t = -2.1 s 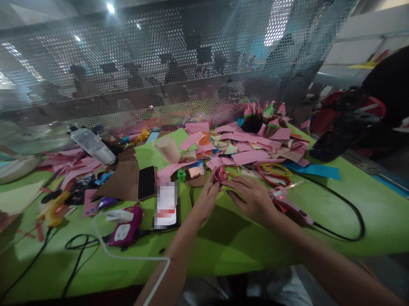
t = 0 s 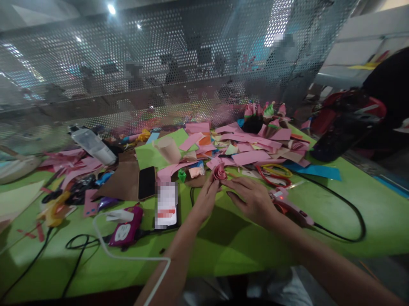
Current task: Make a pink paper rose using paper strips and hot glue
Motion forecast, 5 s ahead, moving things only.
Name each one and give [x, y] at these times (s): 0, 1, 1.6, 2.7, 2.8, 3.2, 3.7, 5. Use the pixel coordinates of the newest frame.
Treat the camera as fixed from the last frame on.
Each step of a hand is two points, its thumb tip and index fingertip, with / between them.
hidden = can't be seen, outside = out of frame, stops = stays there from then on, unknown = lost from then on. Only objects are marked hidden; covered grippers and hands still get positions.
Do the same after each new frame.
pink hot glue gun: [287, 201] [287, 201] [287, 201] [287, 201] [287, 201] [287, 201] [277, 198] [259, 178]
right hand: [230, 191]/[219, 181] [229, 192]/[221, 187] [233, 186]/[227, 184] [231, 189]/[222, 184] [231, 189]/[221, 184] [231, 188]/[223, 186] [282, 201]/[283, 198] [254, 189]/[254, 193]

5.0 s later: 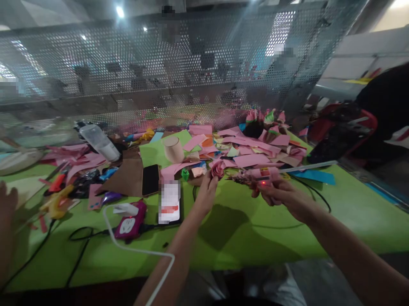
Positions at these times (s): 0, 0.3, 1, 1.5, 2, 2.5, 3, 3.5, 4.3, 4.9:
pink hot glue gun: [261, 177] [254, 178] [251, 177] [251, 178] [253, 178] [261, 179] [271, 194] hidden hidden hidden
left hand: [216, 175]/[217, 167] [217, 176]/[217, 166] [219, 178]/[218, 167] [218, 178]/[219, 168] [218, 178]/[218, 168] [216, 176]/[217, 167] [216, 176]/[217, 168] [219, 176]/[220, 168] [222, 176]/[225, 171] [221, 176]/[224, 170]
right hand: [255, 187]/[254, 192] [248, 187]/[248, 189] [247, 186]/[251, 190] [247, 188]/[251, 193] [248, 186]/[254, 194] [254, 188]/[267, 197] [273, 196]/[285, 203] [232, 178]/[227, 179] stops

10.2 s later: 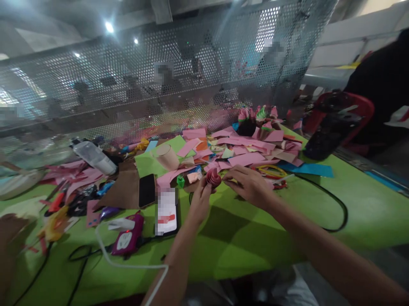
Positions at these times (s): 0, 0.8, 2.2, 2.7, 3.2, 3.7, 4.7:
left hand: [211, 182]/[214, 174] [212, 184]/[215, 177] [222, 187]/[211, 179] [223, 187]/[214, 176] [221, 189]/[210, 171] [216, 189]/[209, 172] [212, 185]/[213, 175]
right hand: [226, 181]/[222, 182] [223, 183]/[222, 185] [224, 184]/[221, 184] [223, 185]/[217, 183] [222, 188]/[216, 186] [223, 189]/[213, 188] [225, 184]/[220, 185]

